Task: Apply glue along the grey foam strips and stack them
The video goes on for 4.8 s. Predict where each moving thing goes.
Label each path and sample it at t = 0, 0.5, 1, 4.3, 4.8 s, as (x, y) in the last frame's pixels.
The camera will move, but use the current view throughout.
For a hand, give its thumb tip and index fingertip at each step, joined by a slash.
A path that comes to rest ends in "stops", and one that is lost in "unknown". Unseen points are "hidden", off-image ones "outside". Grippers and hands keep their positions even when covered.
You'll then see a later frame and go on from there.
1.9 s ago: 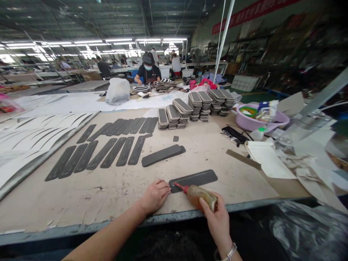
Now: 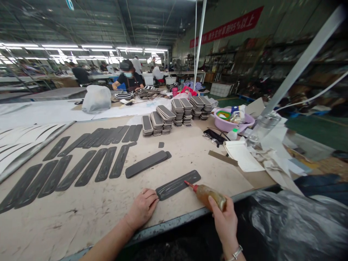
glue bottle with red nozzle: (209, 196) (201, 200) (203, 200) hidden hidden
grey foam strip: (178, 185) (174, 187) (178, 184) (139, 149) (139, 150)
left hand: (157, 199)/(160, 200) (158, 199)/(160, 200) (158, 200)/(160, 200) (130, 161)/(131, 163) (139, 171)/(139, 171)
right hand: (213, 196)/(219, 196) (204, 201)/(209, 197) (207, 201)/(213, 197) unknown

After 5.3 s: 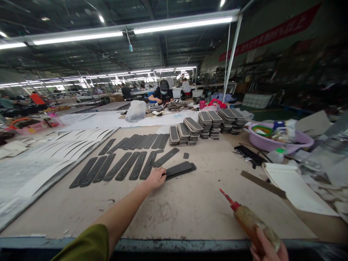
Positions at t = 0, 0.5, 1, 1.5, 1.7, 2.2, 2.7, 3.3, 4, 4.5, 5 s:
glue bottle with red nozzle: (253, 223) (263, 227) (237, 229) (235, 229) (228, 228) (217, 225) (213, 225) (253, 226) (225, 230) (219, 232) (241, 234)
small stack of grey foam strips: (177, 170) (213, 202) (214, 205) (211, 205) stops
left hand: (165, 176)/(165, 176) (195, 210)/(195, 209) (195, 216)/(195, 212) (182, 214)/(186, 211) (180, 212)/(185, 210) (181, 210)/(185, 210) (182, 215)/(187, 216) (182, 214)/(188, 216) (183, 215)/(187, 218) stops
right hand: (254, 229)/(264, 232) (266, 235)/(276, 238) (243, 237)/(252, 228) (238, 237)/(248, 229) (232, 235)/(241, 227) (219, 231)/(228, 222) (215, 230)/(222, 223) (253, 229)/(267, 230) (229, 236)/(237, 227) (221, 235)/(229, 228) (245, 235)/(253, 233)

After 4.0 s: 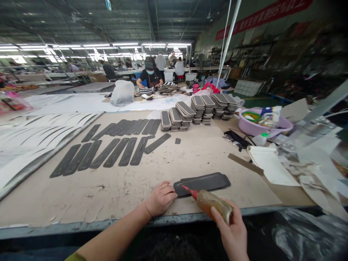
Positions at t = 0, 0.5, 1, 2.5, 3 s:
glue bottle with red nozzle: (212, 204) (206, 206) (225, 206) (244, 207) (241, 207)
right hand: (215, 209)/(223, 202) (208, 209)/(215, 202) (229, 208)/(235, 205) (246, 209)/(255, 208) (242, 207)/(251, 207)

